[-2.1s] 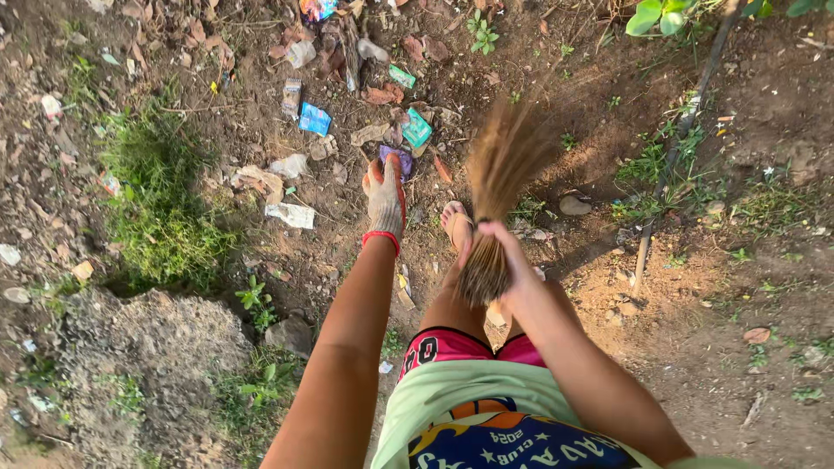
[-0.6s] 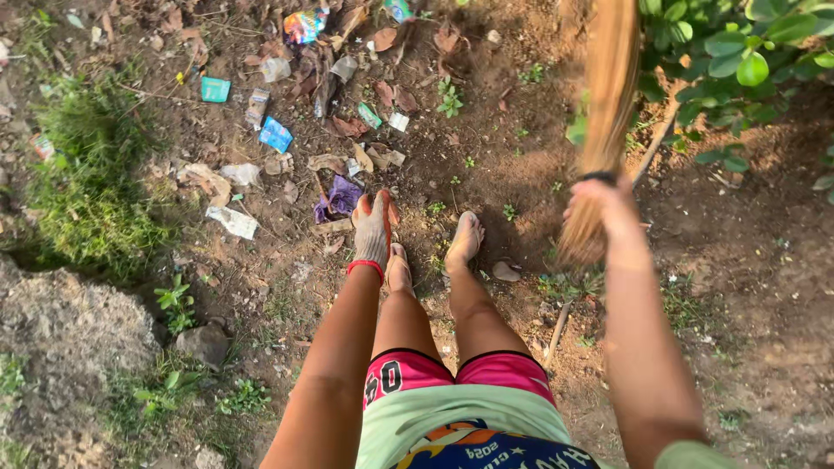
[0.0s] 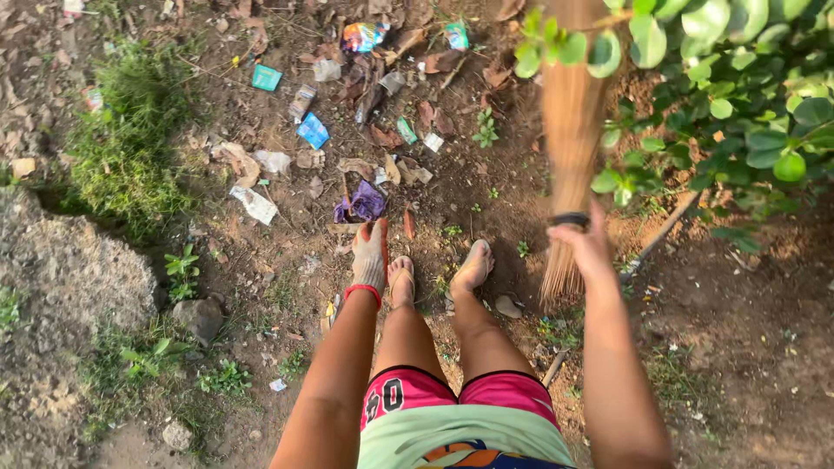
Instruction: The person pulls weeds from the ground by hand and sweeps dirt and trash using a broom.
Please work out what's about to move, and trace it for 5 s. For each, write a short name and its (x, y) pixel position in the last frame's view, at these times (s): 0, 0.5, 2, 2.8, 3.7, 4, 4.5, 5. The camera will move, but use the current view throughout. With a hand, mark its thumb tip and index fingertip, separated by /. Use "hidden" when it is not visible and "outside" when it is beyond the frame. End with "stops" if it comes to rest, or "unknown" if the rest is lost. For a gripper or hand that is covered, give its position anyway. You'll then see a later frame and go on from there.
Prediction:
stick broom: (572, 137) (539, 111) (383, 18) (242, 39) (284, 46) (255, 43) (298, 192) (319, 109)
purple plastic bag: (364, 202) (364, 202) (364, 202) (364, 202) (364, 202) (364, 202) (337, 202) (283, 202)
left hand: (383, 220)/(372, 225) (374, 227)/(362, 232) (285, 138)/(279, 150) (205, 140)/(211, 144) (265, 11)/(211, 33) (244, 9)/(198, 43) (294, 296)/(279, 290) (357, 304)/(355, 310)
right hand: (553, 230)/(584, 190) (565, 187)/(568, 169) (399, 80)/(398, 93) (282, 79)/(279, 98) (322, 87)/(319, 115) (301, 77)/(297, 109) (372, 178)/(388, 190) (354, 88)/(366, 94)

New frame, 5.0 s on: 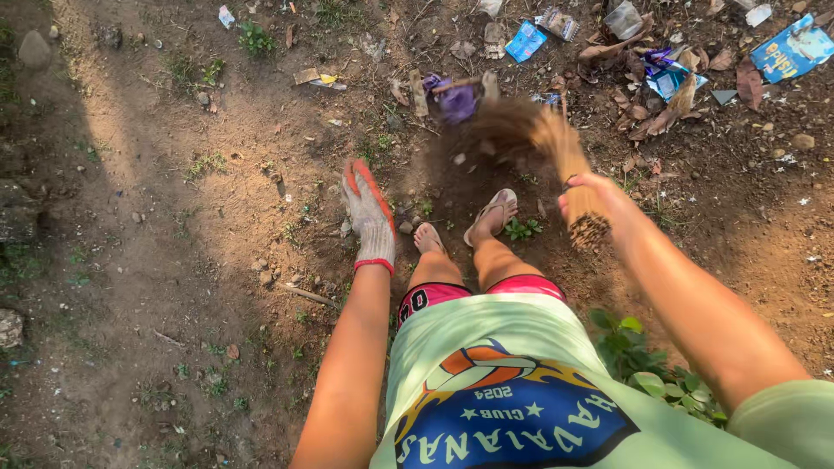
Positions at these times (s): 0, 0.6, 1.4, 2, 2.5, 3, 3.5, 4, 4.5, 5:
stick broom: (547, 141) (398, 209) (369, 133) (349, 43) outside (297, 2) outside outside outside outside
purple plastic bag: (453, 99) outside stops
left hand: (358, 175)/(350, 165) (348, 179)/(332, 180) (284, 188)/(271, 199) (217, 140)/(202, 150) (222, 108)/(206, 119) (240, 56)/(227, 69) outside outside outside outside
right hand: (564, 182)/(558, 188) (421, 244)/(420, 252) (371, 203)/(370, 208) (311, 156)/(313, 155) (376, 29)/(373, 43) (330, 65)/(328, 77) outside outside outside outside

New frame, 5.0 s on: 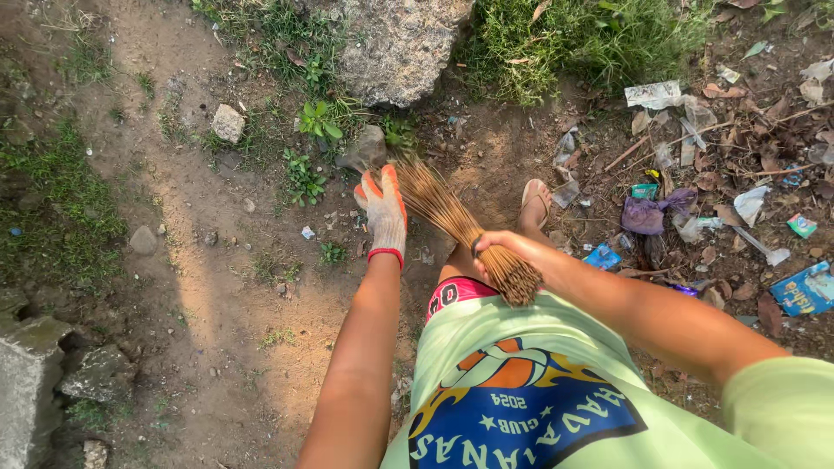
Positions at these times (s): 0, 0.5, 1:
stick broom: (451, 219) (481, 159) (571, 62)
left hand: (382, 173)/(364, 171) (397, 174)/(379, 175) (405, 164)/(390, 164)
right hand: (483, 240)/(479, 252) (490, 203)/(485, 216) (585, 100)/(576, 116)

